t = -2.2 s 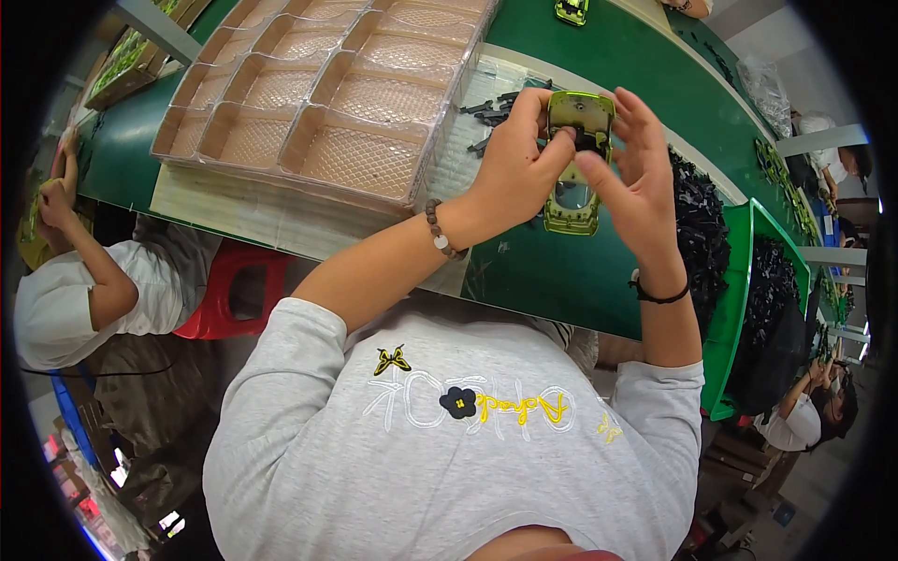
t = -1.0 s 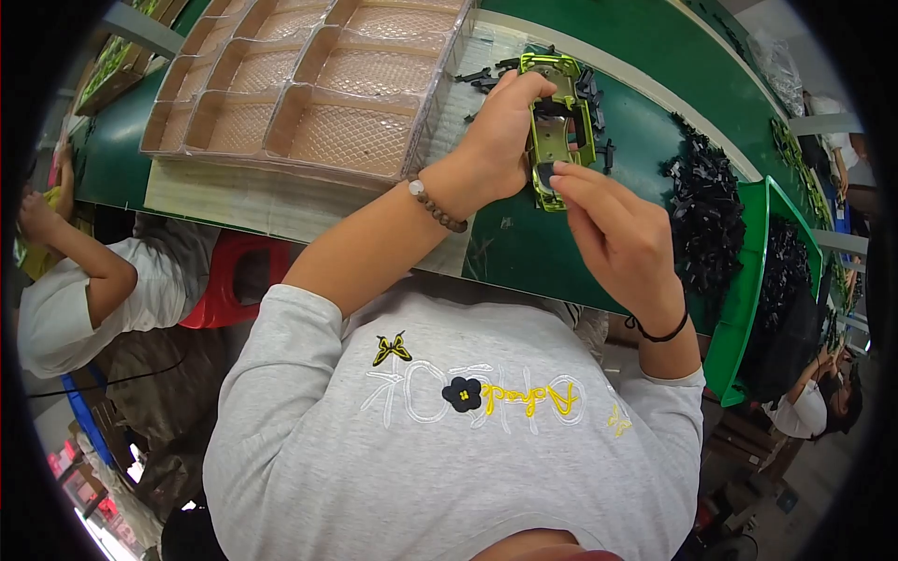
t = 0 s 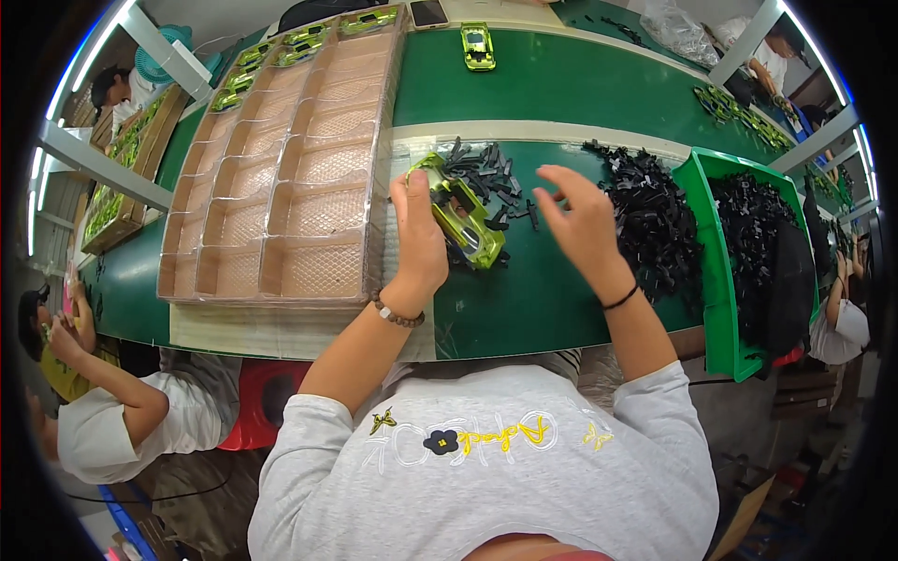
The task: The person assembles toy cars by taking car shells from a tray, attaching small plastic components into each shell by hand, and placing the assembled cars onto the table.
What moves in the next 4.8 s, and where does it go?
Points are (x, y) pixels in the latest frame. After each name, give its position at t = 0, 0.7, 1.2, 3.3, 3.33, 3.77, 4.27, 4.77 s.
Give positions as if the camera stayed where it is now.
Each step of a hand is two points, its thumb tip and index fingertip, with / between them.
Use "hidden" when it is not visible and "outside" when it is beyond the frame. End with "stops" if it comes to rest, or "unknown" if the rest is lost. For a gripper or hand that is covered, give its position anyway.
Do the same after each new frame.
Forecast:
lime green toy car shell: (457, 213) (478, 239) (475, 251) (487, 253) (484, 251) (479, 243) (472, 238) (457, 222)
black plastic dashboard piece: hidden hidden hidden hidden hidden (479, 214) (470, 214) (610, 168)
left hand: (412, 171)/(425, 173) (456, 182)/(459, 172) (462, 183)/(475, 178) (471, 181)/(498, 189) (468, 181)/(496, 186) (450, 188)/(493, 175) (436, 181)/(473, 170) (415, 162)/(446, 158)
right hand: (543, 195)/(542, 175) (480, 237)/(473, 225) (486, 239)/(477, 227) (484, 238)/(490, 234) (484, 238)/(487, 232) (494, 240)/(484, 225) (486, 236)/(480, 226) (600, 170)/(607, 164)

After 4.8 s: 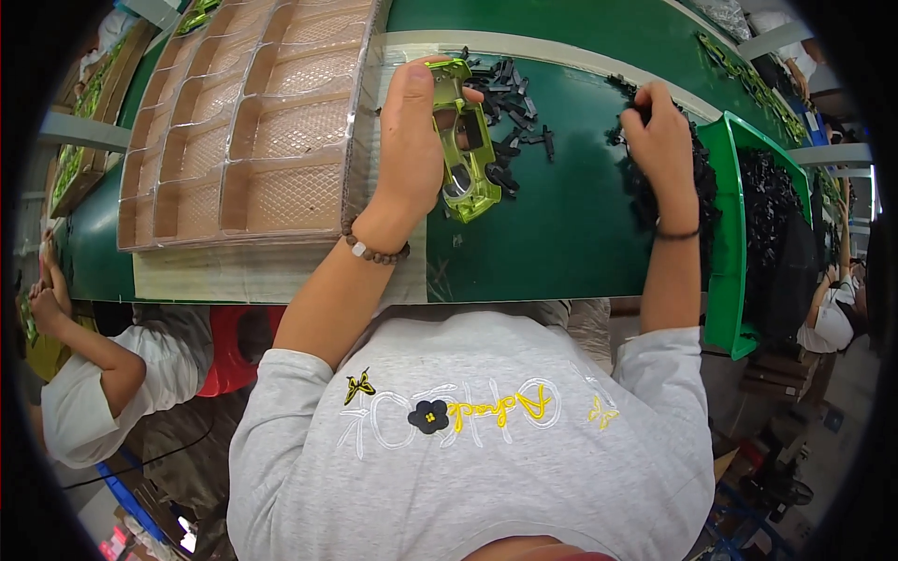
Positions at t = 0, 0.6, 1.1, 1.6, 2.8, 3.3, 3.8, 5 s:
lime green toy car shell: (460, 140) (464, 148) (464, 147) (465, 141) (493, 171) (500, 161) (505, 167) (480, 150)
left hand: (414, 64)/(452, 65) (432, 78)/(461, 77) (438, 85)/(460, 80) (428, 77)/(454, 78) (454, 93)/(520, 116) (498, 123)/(497, 96) (495, 137)/(498, 104) (447, 79)/(509, 101)

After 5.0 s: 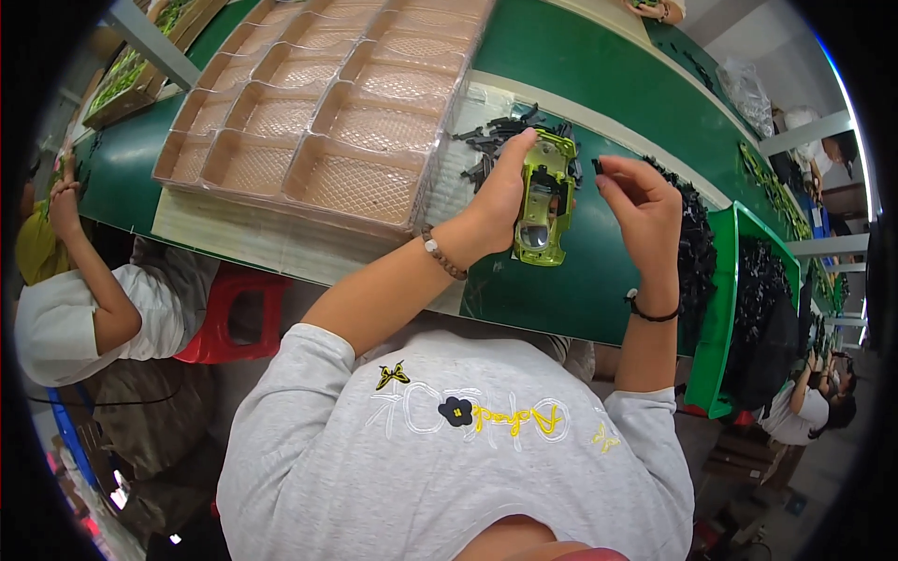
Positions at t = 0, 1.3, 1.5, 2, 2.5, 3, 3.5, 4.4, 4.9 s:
lime green toy car shell: (544, 196) (549, 222) (580, 184) (642, 77) (664, 90) (664, 90) hidden hidden hidden
cardboard tray with clear dividers: (334, 91) (334, 91) (334, 91) (324, 71) (284, 109) (264, 183) (314, 157) (393, 36) (290, 44)
lime green toy car shell: outside outside outside outside outside (408, 13) (598, 55) (472, 25) (310, 53)
lime green toy car shell: outside outside outside outside outside (554, 23) (717, 221) (287, 159) (127, 158)
black plastic dashboard piece: (547, 178) (558, 203) (587, 170) hidden hidden hidden hidden hidden hidden
small black plastic piece: (596, 165) (576, 164) (604, 141) hidden hidden hidden hidden hidden hidden
left hand: (529, 130)/(570, 163) (555, 137)/(591, 184) (552, 174)/(540, 161) (336, 217)/(330, 217) (130, 339)/(175, 329) (139, 516)/(157, 478) (119, 450)/(118, 432) (335, 231)/(345, 182) (140, 183)/(161, 144)
right hand: (604, 177)/(603, 163) (586, 176)/(580, 157) (610, 151)/(603, 136) (649, 85)/(647, 95) (568, 14)/(535, 44) (614, 44)/(555, 32) (737, 170)/(707, 142) (440, 151)/(513, 103) (493, 220)/(498, 183)

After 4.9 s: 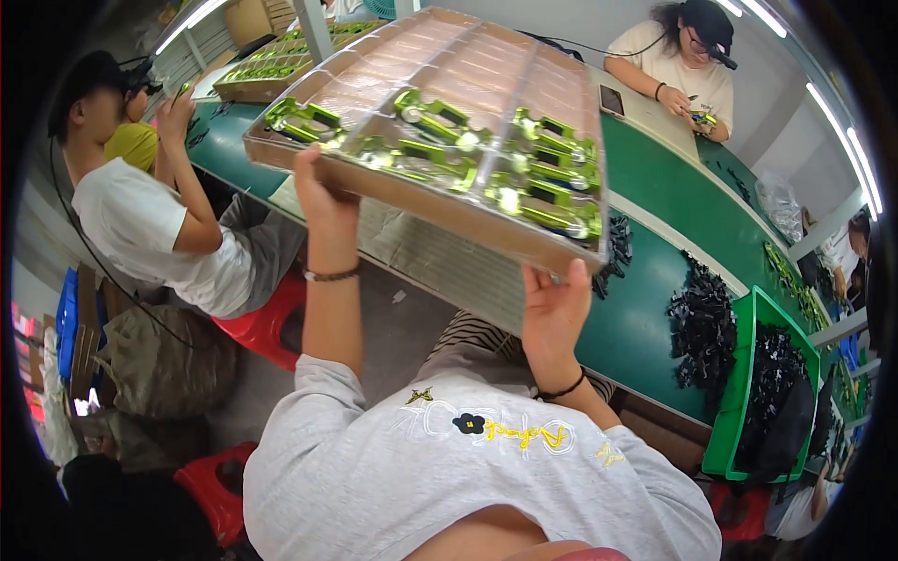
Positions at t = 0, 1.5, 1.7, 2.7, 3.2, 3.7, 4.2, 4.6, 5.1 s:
cardboard tray with clear dividers: (456, 105) (439, 138) stops
lime green toy car shell: (441, 121) (510, 211) (576, 263) (600, 273) (604, 269) (601, 272) (604, 276) (603, 281) (555, 217)
lime green toy car shell: (305, 122) (327, 144) stops
black plastic dashboard piece: hidden hidden hidden (661, 320) (607, 249) (608, 243) (612, 246) (608, 246) (557, 195)
left hand: (311, 144)/(331, 130) (489, 192)/(507, 190) (607, 191)/(631, 193) (592, 214)/(623, 232) (602, 221)/(618, 224) (599, 234)/(612, 227) (605, 240)/(609, 230) (606, 242)/(608, 234) (540, 173)/(574, 185)
right hand: (569, 258)/(573, 241) (633, 275)/(601, 257) (612, 269)/(614, 238) (664, 326)/(665, 313) (612, 275)/(604, 255) (612, 263)/(609, 246) (603, 253)/(606, 229) (614, 240)/(605, 233) (619, 200)/(614, 192)

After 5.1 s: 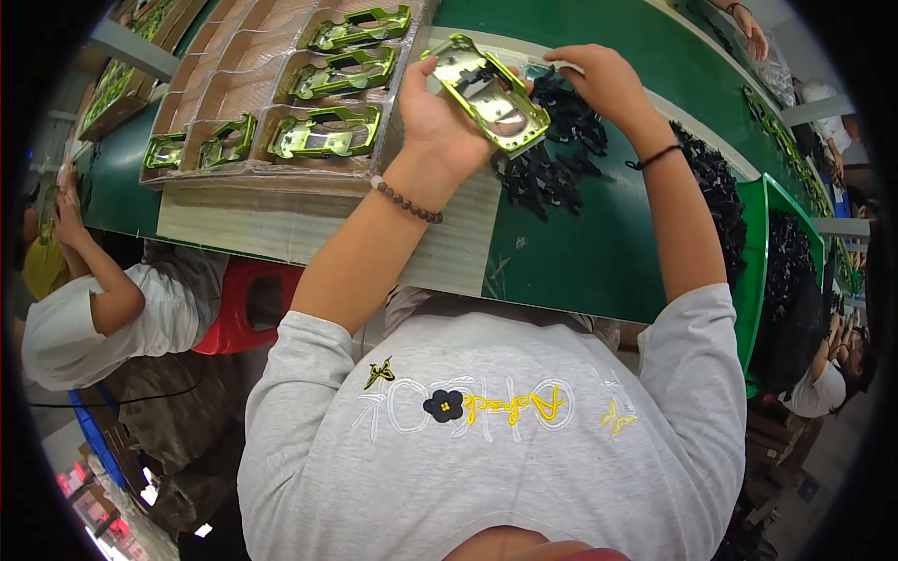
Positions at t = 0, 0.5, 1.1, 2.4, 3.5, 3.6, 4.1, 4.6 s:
lime green toy car shell: (485, 95) (499, 106) (515, 121) (541, 150) outside outside (602, 20) (602, 20)
lime green toy car shell: (166, 151) (166, 151) (166, 151) (166, 151) (168, 156) (174, 150) (147, 158) (610, 153)
black plastic dashboard piece: (476, 79) (494, 89) (508, 97) (553, 129) hidden hidden hidden hidden
small black plastic piece: hidden (589, 94) (659, 154) (556, 78) hidden hidden hidden hidden
black plastic dashboard piece: (658, 160) (658, 160) (658, 160) (658, 160) (658, 160) (658, 160) (658, 160) (653, 141)
left hand: (440, 56)/(498, 58) (466, 64)/(516, 75) (488, 74)/(526, 90) (519, 77)/(577, 112) (166, 154)/(166, 162) (174, 148)/(175, 155) (113, 160)/(123, 163) (613, 126)/(608, 92)
right hand: (571, 62)/(561, 52) (584, 103)/(572, 91) (658, 164)/(651, 137) (578, 87)/(570, 70) (606, 13)/(604, 14) (607, 16)/(604, 17) (710, 88)/(703, 79) (649, 151)/(652, 129)

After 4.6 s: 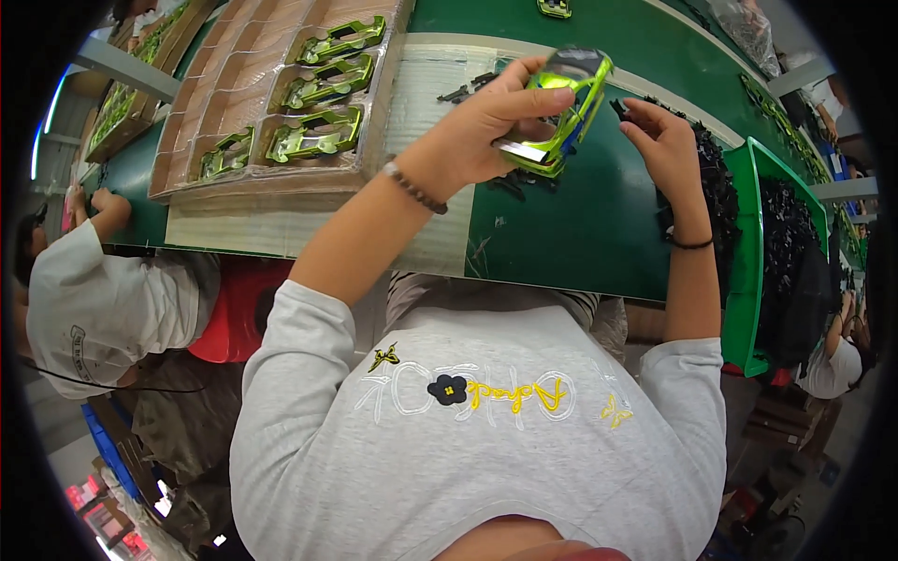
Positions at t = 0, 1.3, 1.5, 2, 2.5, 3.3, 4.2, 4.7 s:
lime green toy car shell: (558, 112) (522, 116) (517, 120) (532, 135) (388, 58) (475, 96) (518, 145) (519, 148)
black plastic dashboard piece: (620, 109) (525, 93) (520, 97) (535, 114) (519, 100) (491, 80) (530, 131) (531, 133)
small black plastic piece: hidden hidden hidden hidden hidden (610, 121) (532, 83) (533, 80)
left hand: (564, 91)/(564, 66) (520, 95)/(529, 89) (512, 94)/(503, 88) (531, 111)/(513, 92) (385, 29)/(383, 28) (486, 67)/(490, 55) (492, 71)/(547, 111) (505, 74)/(545, 113)
right hand: (623, 125)/(625, 103) (549, 129)/(535, 106) (543, 127)/(528, 104) (543, 104)/(531, 91) (483, 84)/(470, 70) (617, 119)/(615, 109) (554, 102)/(541, 83) (559, 97)/(545, 82)

